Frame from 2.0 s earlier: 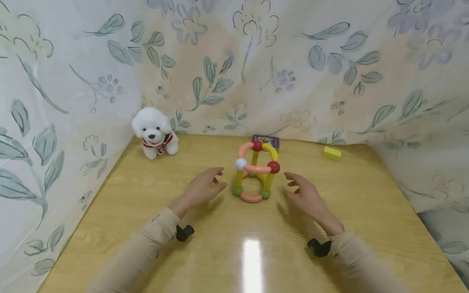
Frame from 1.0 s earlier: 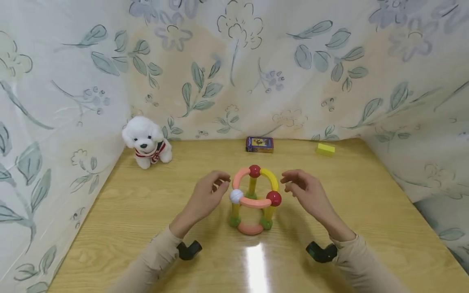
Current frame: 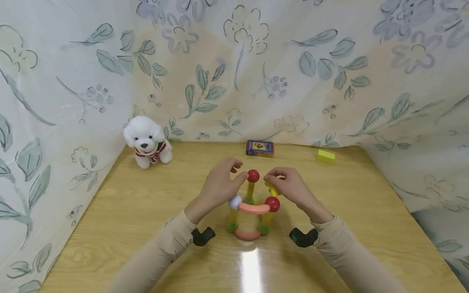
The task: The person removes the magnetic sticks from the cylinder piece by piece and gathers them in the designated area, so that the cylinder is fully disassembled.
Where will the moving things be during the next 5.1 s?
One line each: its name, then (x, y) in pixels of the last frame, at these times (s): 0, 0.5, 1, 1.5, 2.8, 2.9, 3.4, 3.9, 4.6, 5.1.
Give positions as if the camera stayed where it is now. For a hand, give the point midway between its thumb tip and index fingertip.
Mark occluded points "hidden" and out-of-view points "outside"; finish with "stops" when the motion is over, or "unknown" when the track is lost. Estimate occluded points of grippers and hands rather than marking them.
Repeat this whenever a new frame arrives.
magnetic stick cylinder structure with ring base: (251, 213) (253, 218) (255, 222) (253, 220) (248, 208) (248, 207) (246, 206) (246, 206) (240, 211) (244, 211)
yellow curved magnetic stick: (273, 190) (272, 194) (292, 188) (310, 183) (315, 196) stops
red magnetic ball: (273, 204) (270, 203) (271, 203) (270, 204) (255, 207) (250, 206) (249, 206) (250, 206) (251, 204) (264, 199)
red magnetic ball: (253, 176) (250, 175) (251, 175) (250, 175) (267, 179) (269, 181) (269, 181) (269, 181) (268, 180) (260, 171)
yellow straight magnetic stick: (267, 219) (263, 216) (263, 217) (263, 218) (251, 220) (246, 218) (245, 219) (245, 219) (252, 216) (258, 213)
yellow straight magnetic stick: (251, 190) hidden hidden hidden (263, 191) (264, 192) (264, 194) (263, 196) (259, 190) (256, 185)
pink curved magnetic stick: (254, 209) (262, 208) (262, 208) (262, 208) (237, 196) (236, 194) (237, 196) (237, 195) (240, 196) (252, 199)
pink curved magnetic stick: hidden hidden (238, 178) hidden (249, 171) (252, 169) (254, 169) (254, 170) (251, 168) (245, 168)
white magnetic ball: (235, 202) hidden hidden hidden (234, 180) (235, 177) (236, 174) (239, 178) (235, 174) hidden
left hand: (247, 171) (262, 197) (272, 204) (261, 196) (235, 198) (236, 192) (249, 167) (247, 165) (239, 194) (249, 206)
right hand: (267, 180) (275, 189) (270, 200) (310, 183) (260, 197) (263, 198) (269, 178) (268, 179) (247, 206) (261, 201)

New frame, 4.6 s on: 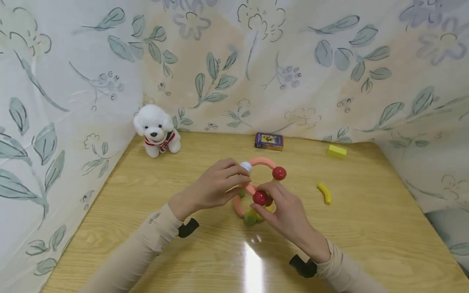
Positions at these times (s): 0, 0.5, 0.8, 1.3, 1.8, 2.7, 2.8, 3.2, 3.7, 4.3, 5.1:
red magnetic ball: (260, 198) (273, 193) (274, 192) (274, 192) (275, 190) (277, 191) (277, 190) (277, 191) (274, 190) (277, 174) (274, 156)
red magnetic ball: (279, 173) (271, 165) (265, 162) (264, 162) (264, 162) (261, 161) (261, 161) (260, 162) (260, 161) stops
yellow straight magnetic stick: (262, 209) (267, 207) (269, 205) (270, 208) (271, 208) (270, 207) (269, 207) (268, 208) (267, 206) (264, 202) (259, 198)
yellow straight magnetic stick: (269, 183) (266, 178) (262, 176) (260, 176) (261, 176) (258, 175) (258, 175) (258, 175) (257, 176) (255, 176) (253, 173)
pink curved magnetic stick: (250, 189) (262, 192) (264, 192) (263, 192) (263, 192) (260, 197) (256, 201) (252, 199) (246, 196) stops
pink curved magnetic stick: (262, 161) (255, 160) (251, 160) (249, 161) (250, 161) (246, 161) (246, 161) (245, 161) stops
white magnetic ball: (245, 167) hidden hidden hidden hidden hidden hidden hidden (237, 180) stops
left hand: (249, 187) (259, 200) (261, 192) (259, 191) (260, 191) (259, 194) (258, 196) (256, 198) (236, 172) (237, 178) (237, 177)
right hand: (257, 200) (271, 195) (272, 193) (269, 192) (270, 191) (270, 190) (270, 190) (270, 190) (270, 190) (276, 173) (285, 170)

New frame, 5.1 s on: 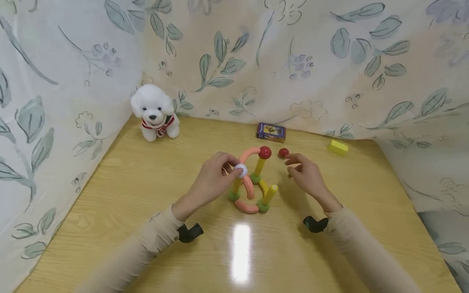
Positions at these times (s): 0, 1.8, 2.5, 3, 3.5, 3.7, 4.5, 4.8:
magnetic stick cylinder structure with ring base: (251, 194) (251, 196) (253, 196) (261, 199) stops
red magnetic ball: (265, 152) (266, 154) (264, 153) (254, 156) stops
yellow straight magnetic stick: (270, 195) hidden (358, 189) stops
pink curved magnetic stick: (248, 186) (252, 190) (259, 191) (276, 195) (274, 195) (274, 196) (320, 189) (323, 191)
pink curved magnetic stick: (248, 152) (249, 154) (248, 155) (247, 168) stops
white magnetic ball: (240, 171) (242, 172) (243, 175) (256, 187) stops
left hand: (242, 170) (240, 170) (243, 196) (255, 202) (258, 191) stops

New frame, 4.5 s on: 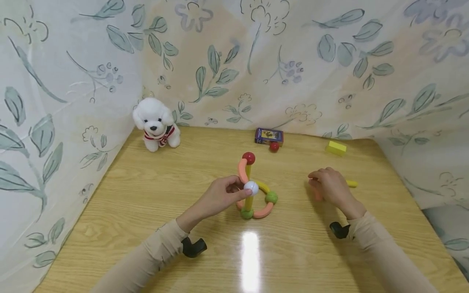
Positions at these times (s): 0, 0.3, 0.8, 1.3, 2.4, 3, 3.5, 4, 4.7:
magnetic stick cylinder structure with ring base: (255, 201) (255, 201) (256, 201) (254, 208) (260, 216) stops
red magnetic ball: (248, 158) (249, 158) (250, 159) (274, 170) (288, 185) (285, 182) (285, 184) (287, 179) (290, 180)
yellow straight magnetic stick: (248, 171) (249, 171) (250, 172) (269, 184) (279, 196) (277, 197) (276, 197) (278, 194) (279, 194)
pink curved magnetic stick: (243, 170) (242, 170) (242, 171) (255, 166) (269, 173) (265, 172) (268, 172) (261, 175) (256, 178)
white magnetic ball: (251, 188) (252, 188) (251, 189) (241, 180) (250, 182) stops
left hand: (251, 193) (251, 192) (255, 206) (243, 197) (250, 198) (252, 176) (268, 175) (264, 178) (260, 176)
right hand: (312, 180) (310, 182) (271, 199) (267, 217) (284, 182) (269, 172) (279, 181) (279, 177) (285, 179)

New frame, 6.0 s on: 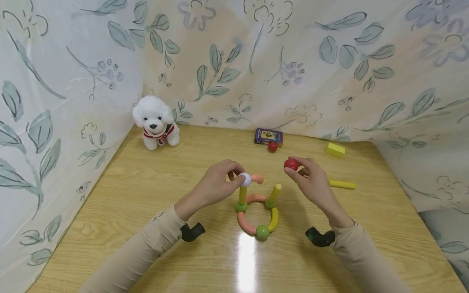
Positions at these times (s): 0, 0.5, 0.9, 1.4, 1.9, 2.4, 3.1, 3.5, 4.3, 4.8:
red magnetic ball: (291, 166) (288, 160) (282, 151) stops
yellow straight magnetic stick: (275, 193) (276, 194) (274, 194) (274, 193) (284, 182) (336, 190) (342, 187) stops
white magnetic ball: (245, 179) (243, 181) (243, 179) (245, 181) (244, 180) (244, 181) (248, 181) (254, 185) (267, 199) (272, 198)
left hand: (246, 178) (246, 181) (245, 179) (246, 180) (247, 179) (247, 180) (252, 178) (256, 185) (268, 201) (273, 203)
right hand: (288, 165) (292, 158) (279, 187) (270, 199) (285, 190) (345, 191) (260, 224) (273, 229) (272, 220) (278, 201)

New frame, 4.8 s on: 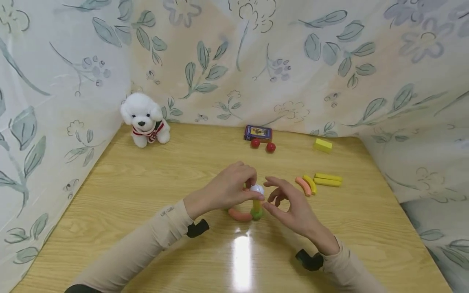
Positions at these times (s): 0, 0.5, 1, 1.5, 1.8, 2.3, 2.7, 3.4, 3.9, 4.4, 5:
magnetic stick cylinder structure with ring base: (245, 209) (249, 209) (249, 207) (254, 202) (254, 202) (247, 200) (245, 200) (244, 199) (244, 201) (240, 198) (242, 202)
pink curved magnetic stick: hidden (253, 189) (256, 190) (196, 183) (184, 183) (180, 182) stops
white magnetic ball: (257, 191) (266, 190) (271, 190) (279, 186) (276, 185) (270, 189) (267, 188) (277, 166) (263, 153) (260, 151) (260, 151)
left hand: (258, 196) (258, 192) (259, 196) (199, 180) (186, 176) (231, 200) (234, 203) stops
right hand: (264, 194) (266, 193) (269, 191) (274, 188) (271, 187) (266, 191) (265, 191) (274, 166) (267, 153) (269, 187) (257, 210)

